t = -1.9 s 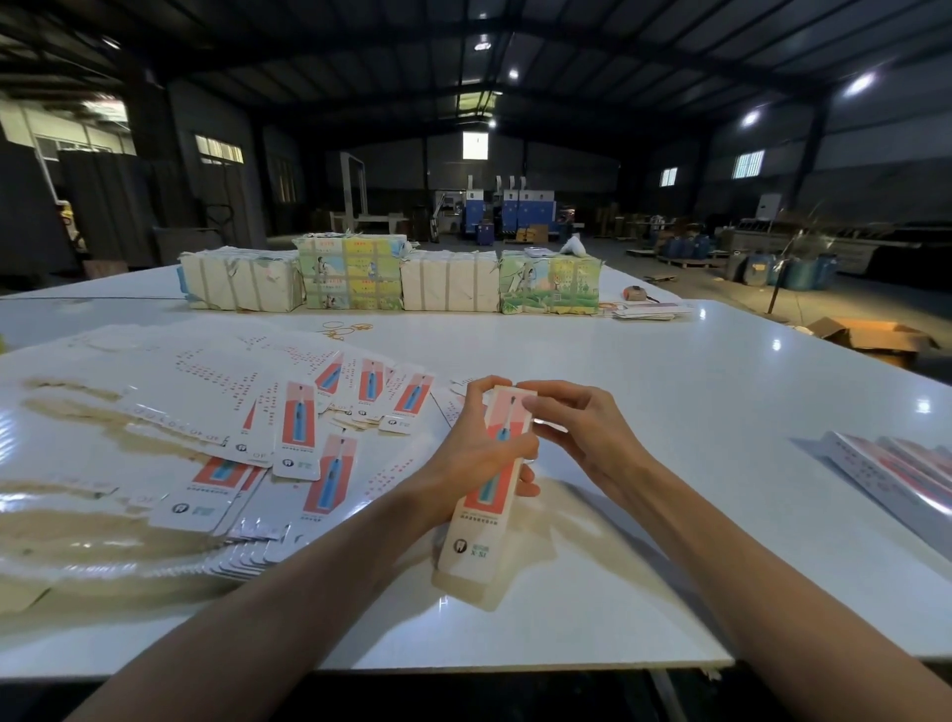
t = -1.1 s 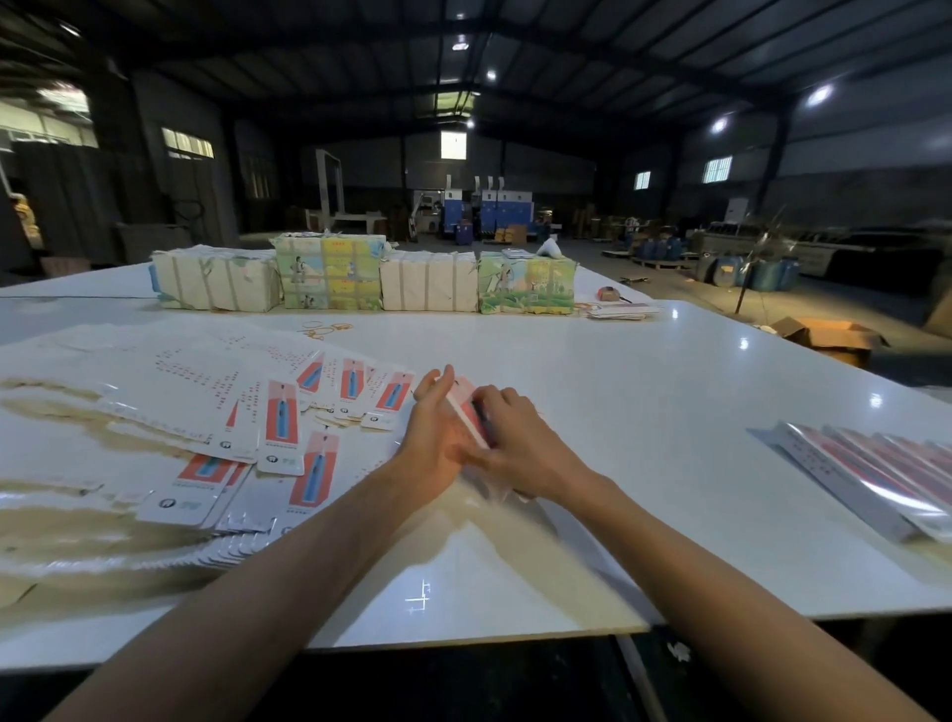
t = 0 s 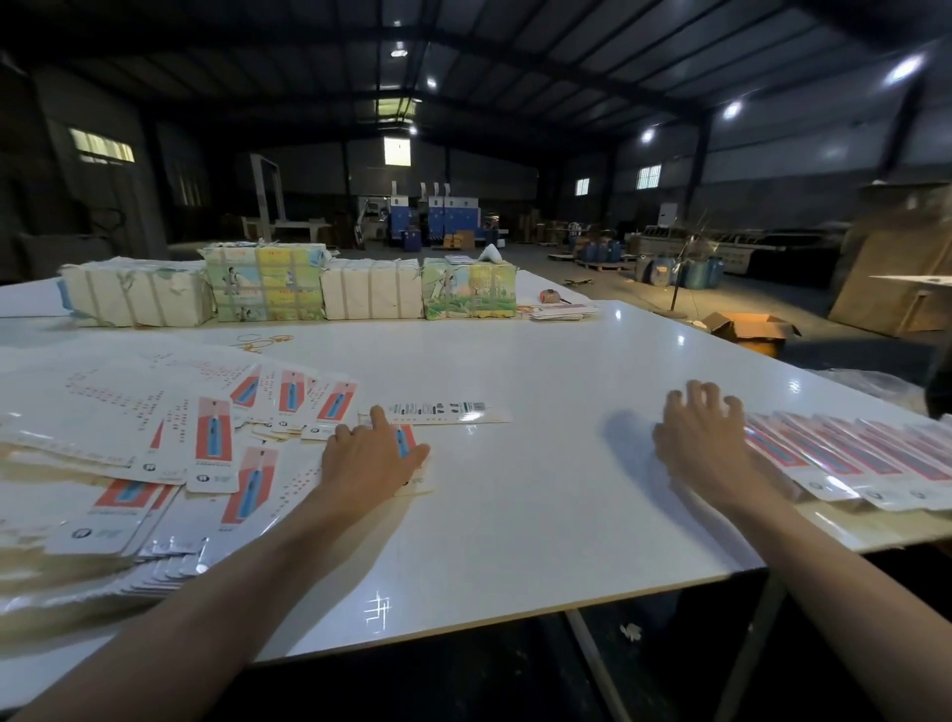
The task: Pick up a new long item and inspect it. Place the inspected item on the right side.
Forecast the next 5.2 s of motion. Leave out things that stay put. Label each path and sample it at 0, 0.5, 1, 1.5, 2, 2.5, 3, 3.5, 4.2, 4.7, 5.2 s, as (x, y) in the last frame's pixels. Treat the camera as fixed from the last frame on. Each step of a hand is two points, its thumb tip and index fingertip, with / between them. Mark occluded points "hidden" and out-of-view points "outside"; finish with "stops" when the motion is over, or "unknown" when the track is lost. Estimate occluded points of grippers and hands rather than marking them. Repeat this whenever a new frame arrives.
long white and pink toothbrush box: (403, 445) (384, 447) (352, 437) (392, 416) (428, 451) (438, 449) (434, 446) (421, 428) (424, 453) (415, 464) (424, 471)
white barcode label strips: (445, 412) (448, 401) (410, 399) (560, 389) stops
left hand: (427, 441)/(377, 409) (388, 445)/(370, 430) (341, 426)/(322, 415) (387, 388)/(403, 395) (426, 397)/(449, 424) (438, 381)/(475, 416) (442, 385)/(472, 422) (409, 374)/(449, 397) (464, 424)/(422, 355) (458, 431)/(426, 372) (470, 445)/(437, 380)
right hand: (666, 425)/(679, 399) (449, 428)/(447, 419) (449, 430)/(443, 425) (454, 402)/(446, 377) (447, 389)/(451, 383) (461, 364)/(457, 395) (462, 360)/(448, 384) (441, 378)/(452, 342) (436, 393)/(438, 366) (431, 395)/(433, 382) (468, 380)/(455, 378)

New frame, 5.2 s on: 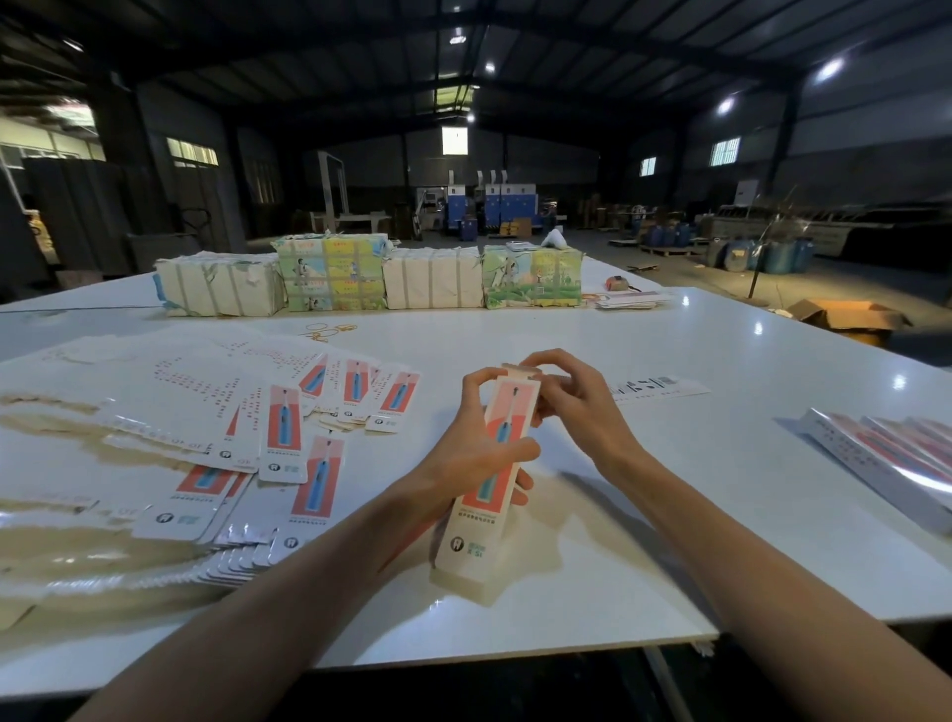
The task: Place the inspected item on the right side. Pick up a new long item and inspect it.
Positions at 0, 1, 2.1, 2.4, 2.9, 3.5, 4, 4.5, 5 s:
long white and pink toothbrush box: (492, 473) (483, 483) (483, 462) (476, 435) (618, 423) (862, 478) (846, 472) stops
long white and pink toothbrush box: (405, 552) (405, 552) (405, 552) (405, 552) (405, 552) (393, 516) (488, 458) (539, 434) (509, 452)
left hand: (542, 446)/(506, 375) (537, 462)/(519, 384) (522, 423)/(477, 369) (468, 384)/(433, 362) (479, 472)/(471, 426) (445, 460)/(425, 404) (493, 377)/(478, 373) (496, 393)/(524, 414) (505, 395)/(531, 424)
right hand: (539, 375)/(525, 373) (538, 394)/(525, 397) (521, 376)/(523, 361) (456, 432)/(476, 388) (598, 437)/(620, 400) (778, 458)/(796, 424) (494, 386)/(505, 366) (532, 380)/(530, 364) (523, 377)/(534, 398)

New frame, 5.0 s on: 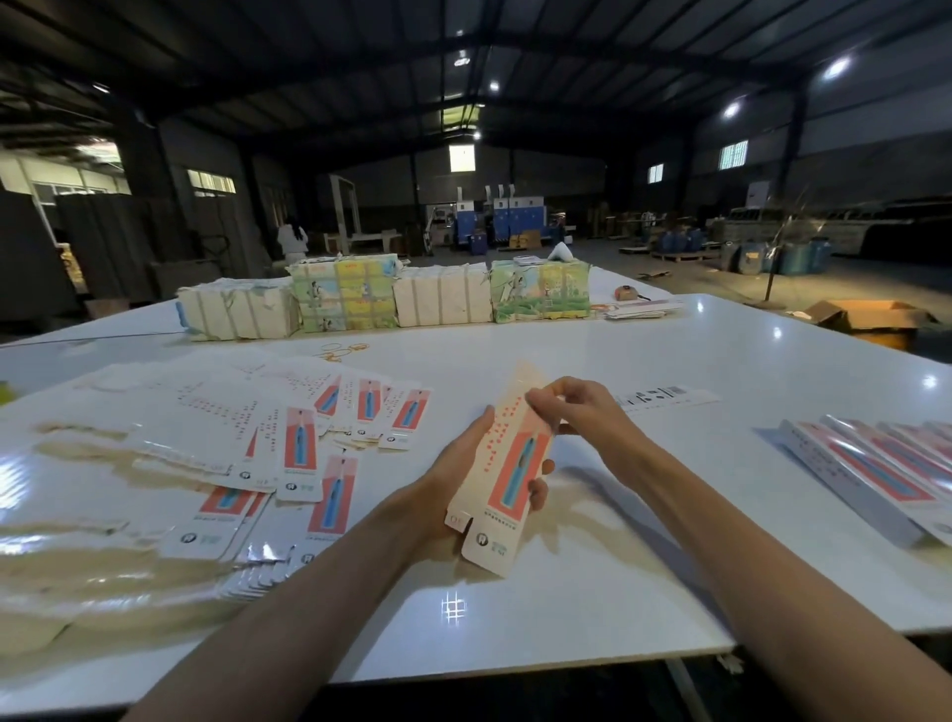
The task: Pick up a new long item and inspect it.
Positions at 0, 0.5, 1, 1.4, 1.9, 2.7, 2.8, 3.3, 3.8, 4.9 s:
long white and pink toothbrush box: (506, 469) (512, 471) (483, 443) (509, 448) (496, 476) (489, 502) (486, 499) (473, 496) stops
left hand: (511, 410)/(539, 438) (519, 410)/(555, 444) (495, 392)/(524, 428) (489, 392)/(508, 397) (537, 435)/(498, 376) (543, 473)/(521, 408) (540, 475)/(523, 406) (532, 463)/(510, 398) (538, 472)/(512, 390) (533, 464)/(508, 398)
right hand: (529, 392)/(540, 413) (544, 380)/(537, 409) (531, 382)/(543, 355) (531, 385)/(536, 357) (508, 400)/(515, 374) (539, 403)/(527, 402) (540, 400)/(530, 396) (534, 385)/(519, 401) (538, 410)/(527, 409) (522, 412)/(513, 406)

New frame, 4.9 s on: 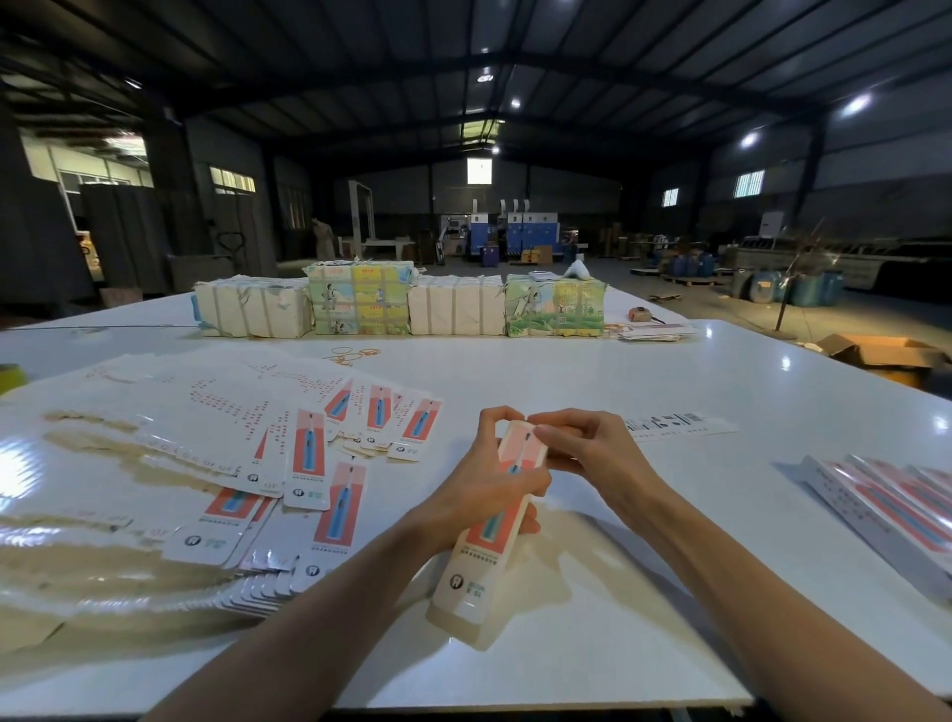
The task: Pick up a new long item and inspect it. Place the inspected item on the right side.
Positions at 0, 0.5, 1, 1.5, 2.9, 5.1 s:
long white and pink toothbrush box: (492, 520) (492, 522) (513, 480) (674, 463) (883, 520) (883, 520)
long white and pink toothbrush box: (305, 453) (305, 453) (305, 453) (305, 453) (349, 451) (511, 476)
left hand: (548, 485)/(526, 415) (545, 484)/(519, 417) (497, 419)/(460, 404) (499, 459)/(507, 441) (362, 431)/(340, 422) (499, 417)/(530, 442)
right hand: (539, 431)/(530, 424) (539, 431)/(536, 439) (495, 440)/(521, 418) (660, 482)/(665, 446) (556, 478)/(539, 460) (530, 418)/(541, 379)

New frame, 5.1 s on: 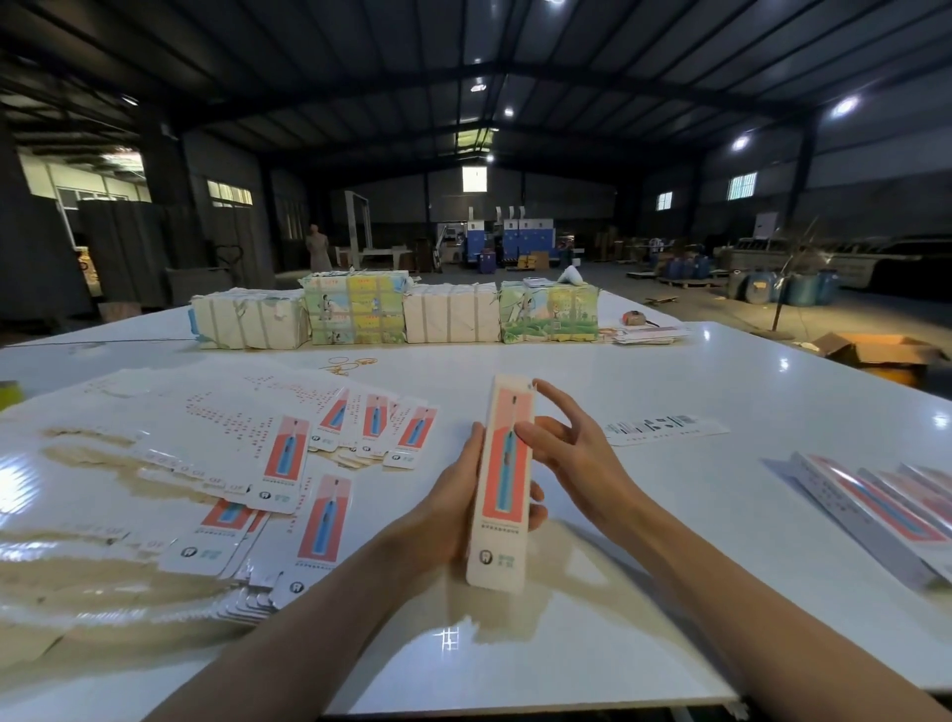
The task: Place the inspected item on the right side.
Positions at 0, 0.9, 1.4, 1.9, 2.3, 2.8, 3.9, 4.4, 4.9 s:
long white and pink toothbrush box: (503, 481) (497, 516) (494, 528) (478, 521) (483, 525) (486, 530) (476, 524) (482, 488) (552, 464)
left hand: (490, 424)/(521, 447) (539, 490)/(499, 426) (548, 505)/(521, 429) (532, 501)/(517, 427) (540, 508)/(513, 420) (542, 516)/(521, 420) (531, 490)/(505, 415) (494, 449)/(447, 415) (464, 434)/(468, 421)
right hand: (520, 424)/(531, 385) (508, 454)/(508, 438) (544, 414)/(533, 419) (542, 416)/(519, 423) (536, 427)/(524, 435) (539, 435)/(531, 434) (523, 434)/(515, 428) (503, 434)/(515, 419) (543, 464)/(558, 447)

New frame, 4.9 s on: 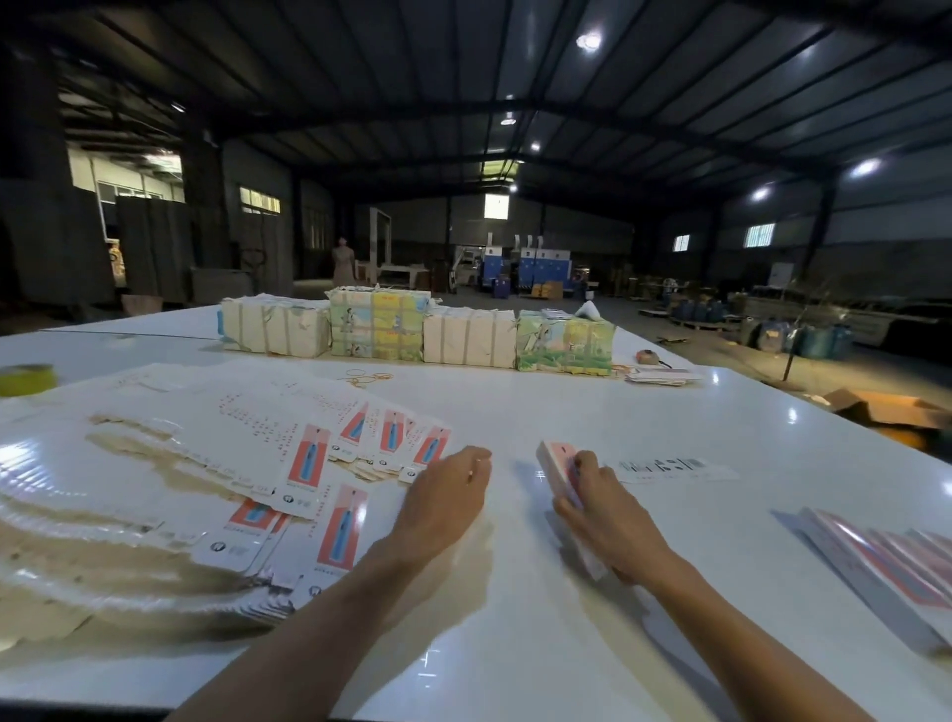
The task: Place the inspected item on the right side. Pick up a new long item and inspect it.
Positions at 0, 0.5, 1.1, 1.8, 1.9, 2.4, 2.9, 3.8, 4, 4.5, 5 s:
long white and pink toothbrush box: (571, 494) (832, 559) (903, 584) stops
long white and pink toothbrush box: (353, 426) (353, 426) (358, 428) (544, 490) (533, 514) (512, 520) (514, 533) (511, 506) (529, 510) (518, 527) (511, 546)
left hand: (484, 457)/(487, 445) (335, 461)/(308, 445) (337, 459)/(339, 441) (560, 497)/(540, 490) (548, 463)/(526, 452) (514, 452)/(555, 488) (531, 459)/(569, 508) (502, 446)/(547, 473) (507, 445)/(532, 457) (562, 501)/(517, 422) (558, 523)/(532, 449)
right hand: (558, 494)/(574, 479) (800, 552)/(811, 533) (627, 497)/(630, 481) (542, 490)/(532, 476) (547, 486)/(542, 470) (531, 468)/(545, 429) (542, 452)/(550, 481) (531, 459)/(551, 418) (540, 454)/(563, 415) (530, 466)/(539, 429) (525, 483)/(533, 470)

